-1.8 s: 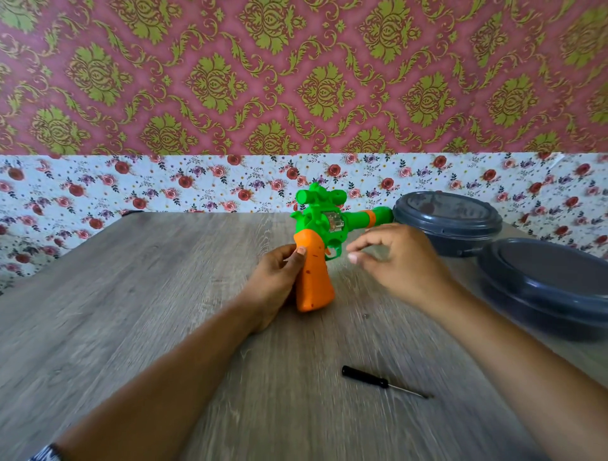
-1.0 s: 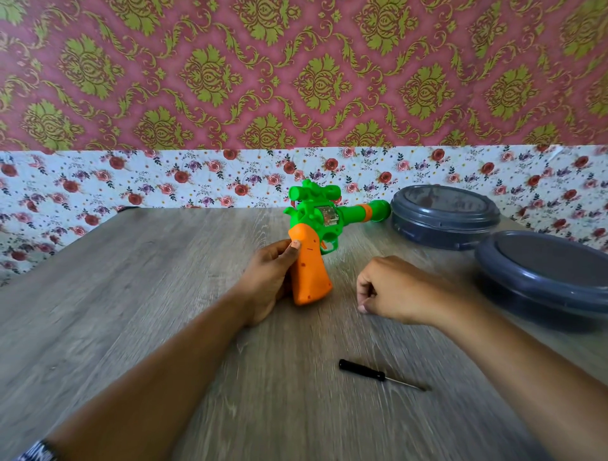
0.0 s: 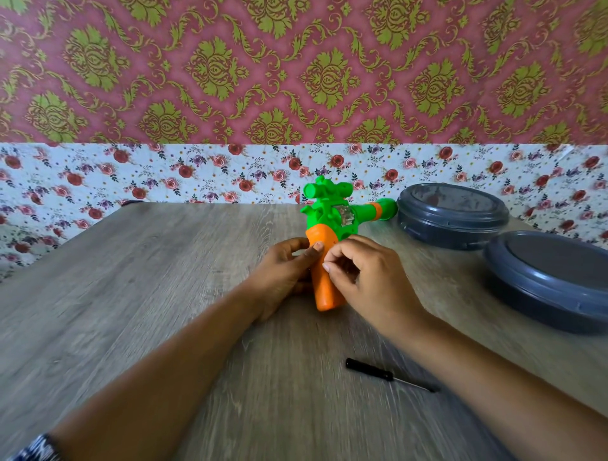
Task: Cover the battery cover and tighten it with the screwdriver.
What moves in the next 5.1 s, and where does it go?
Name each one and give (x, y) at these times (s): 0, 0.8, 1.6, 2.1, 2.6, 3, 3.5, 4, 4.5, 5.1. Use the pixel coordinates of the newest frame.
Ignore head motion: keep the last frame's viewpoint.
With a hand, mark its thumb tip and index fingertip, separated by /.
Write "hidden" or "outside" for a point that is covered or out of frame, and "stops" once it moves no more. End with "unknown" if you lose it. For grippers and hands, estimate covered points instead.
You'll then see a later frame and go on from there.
small black-handled screwdriver: (389, 376) (389, 376) (389, 376) (387, 376) (358, 253) (345, 258) (348, 259) (346, 263) stops
left hand: (323, 244)/(330, 249) (318, 244)/(327, 249) (316, 245)/(327, 248) (313, 243)/(325, 247) (318, 247)/(329, 248) (318, 246)/(330, 248) (316, 246)/(328, 248) (316, 246)/(328, 248) (317, 247)/(325, 247) (317, 267)/(330, 246)
right hand: (327, 263)/(329, 266) (327, 272)/(321, 270) (334, 287)/(340, 291) (368, 389)/(375, 371) (356, 254)/(358, 245) (347, 260)/(342, 254) (352, 258)/(342, 255) (372, 262)/(338, 265) (340, 263)/(348, 258) (360, 272)/(336, 264)

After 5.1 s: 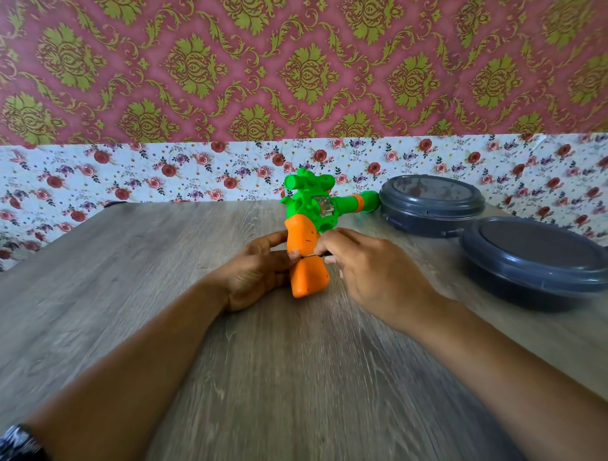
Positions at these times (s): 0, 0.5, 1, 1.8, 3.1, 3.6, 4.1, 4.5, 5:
left hand: (298, 258)/(311, 238) (305, 258)/(311, 234) (310, 263)/(311, 236) (307, 261)/(309, 235) (302, 259)/(311, 234) (311, 266)/(312, 237) (312, 260)/(313, 235) stops
right hand: (337, 260)/(313, 254) (315, 251)/(323, 239) (316, 249)/(332, 243) (315, 251)/(329, 243) (319, 242)/(339, 249) (324, 246)/(345, 264) (326, 261)/(329, 250) (319, 253)/(337, 258) (320, 246)/(340, 263)

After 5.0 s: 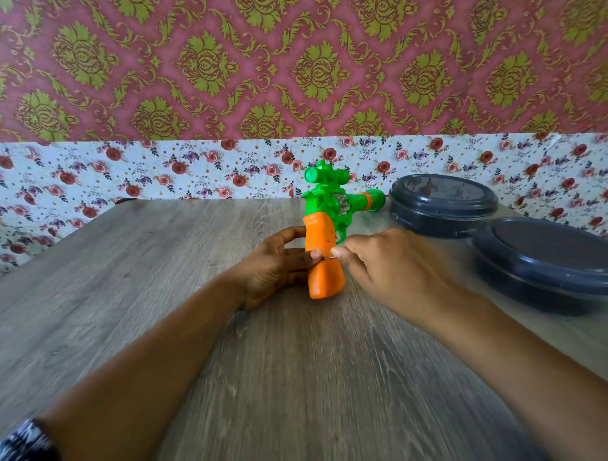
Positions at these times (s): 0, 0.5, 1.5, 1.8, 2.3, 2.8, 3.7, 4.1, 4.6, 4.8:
small black-handled screwdriver: (339, 257) (346, 251) (349, 255) (348, 256) (346, 256) (342, 262) (343, 264) (344, 265) (349, 267) (351, 267)
left hand: (323, 258)/(322, 233) (322, 257)/(323, 234) (319, 255)/(321, 231) (319, 256)/(323, 231) (323, 258)/(325, 234) (327, 256)/(326, 231) (330, 258)/(333, 232) stops
right hand: (332, 244)/(352, 261) (350, 250)/(359, 254) (341, 252)/(341, 259) (334, 256)/(336, 258) (342, 257)/(342, 259) (340, 260)/(341, 264) (343, 264)/(344, 266) (341, 267)/(347, 266) (345, 265)/(351, 265) (337, 257)/(343, 265)

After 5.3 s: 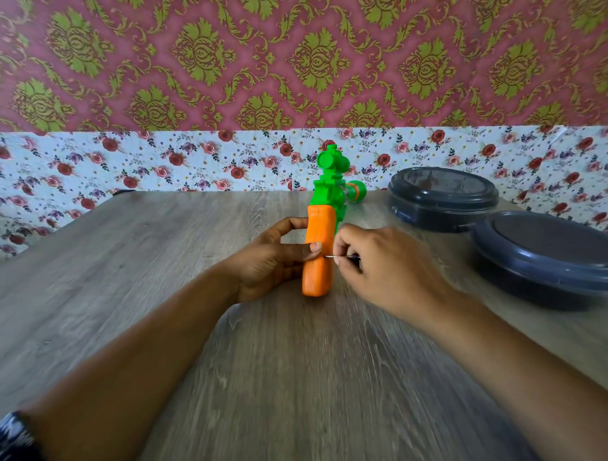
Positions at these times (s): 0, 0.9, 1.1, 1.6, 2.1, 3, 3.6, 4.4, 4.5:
small black-handled screwdriver: (345, 258) (345, 258) (334, 255) (347, 267) (337, 259) (330, 259) (334, 262) (338, 262) (327, 262)
left hand: (319, 251)/(324, 225) (318, 252)/(322, 225) (319, 256)/(321, 226) (316, 255)/(323, 225) (320, 256)/(326, 224) (318, 258)/(323, 225) (315, 258)/(319, 225) (318, 265)/(321, 228) (316, 260)/(322, 227)
right hand: (337, 254)/(339, 256) (333, 256)/(338, 259) (338, 254)/(343, 259) (328, 263)/(340, 266) (338, 259)/(342, 265) (335, 259)/(341, 264) (331, 262)/(337, 258) (331, 256)/(336, 269) (321, 260)/(332, 264)

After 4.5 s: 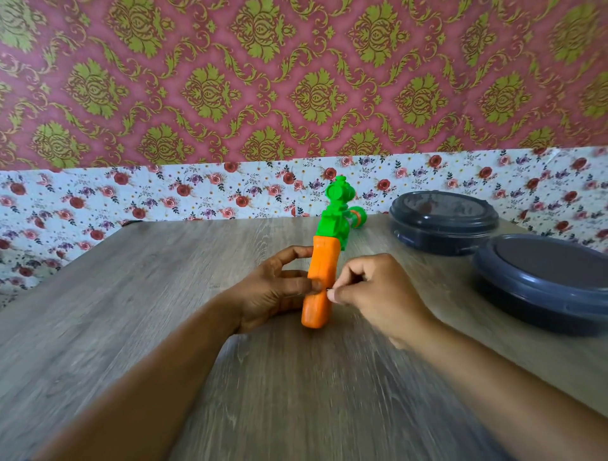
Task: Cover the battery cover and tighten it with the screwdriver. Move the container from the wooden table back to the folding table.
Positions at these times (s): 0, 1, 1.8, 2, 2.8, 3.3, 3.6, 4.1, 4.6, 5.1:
green and orange toy gun: (333, 235) (331, 235) (311, 235) (302, 238) (295, 256) (291, 259) stops
small black-handled screwdriver: (333, 292) (342, 292) (345, 303) (340, 305) (328, 309) (409, 305) (413, 319) (423, 328) (477, 297) outside
left hand: (322, 290)/(326, 256) (318, 289)/(324, 258) (299, 279)/(307, 259) (293, 261)/(298, 263) (291, 268)/(267, 299) (381, 329)/(369, 305) (377, 333)/(364, 324) (373, 333)/(372, 323) (368, 324)/(378, 319) (431, 211)/(401, 239)
right hand: (326, 290)/(338, 294) (331, 292)/(333, 301) (324, 305)/(310, 289) (323, 306)/(309, 299) (324, 306)/(317, 309) (404, 307)/(404, 317) (408, 320)/(398, 321) (416, 322)/(410, 332) (464, 292)/(443, 288) (600, 271)/outside

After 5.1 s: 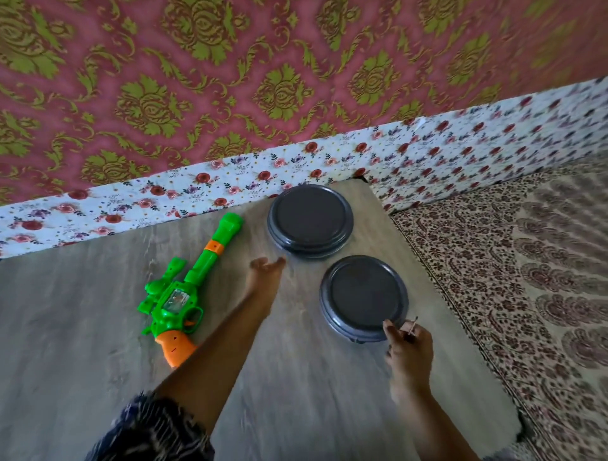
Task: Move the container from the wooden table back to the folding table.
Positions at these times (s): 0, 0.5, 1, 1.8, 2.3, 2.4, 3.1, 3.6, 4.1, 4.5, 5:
small black-handled screwdriver: (410, 331) (403, 331) (358, 388) (270, 402) (172, 424) (142, 437) outside hidden hidden hidden hidden
larger round dark lidded container: (310, 221) (311, 220) (197, 284) (44, 425) outside outside outside outside outside outside outside
smaller round dark lidded container: (364, 298) (359, 298) (315, 345) (224, 372) (128, 403) (104, 407) outside outside outside outside outside
left hand: (288, 253)/(272, 264) (301, 234)/(299, 240) (164, 314)/(161, 317) outside outside outside outside outside outside outside outside
right hand: (379, 317)/(393, 332) (377, 319)/(389, 336) (334, 378)/(345, 399) (244, 400)/(267, 415) (147, 426)/(165, 442) (120, 434)/(135, 451) outside outside outside outside outside

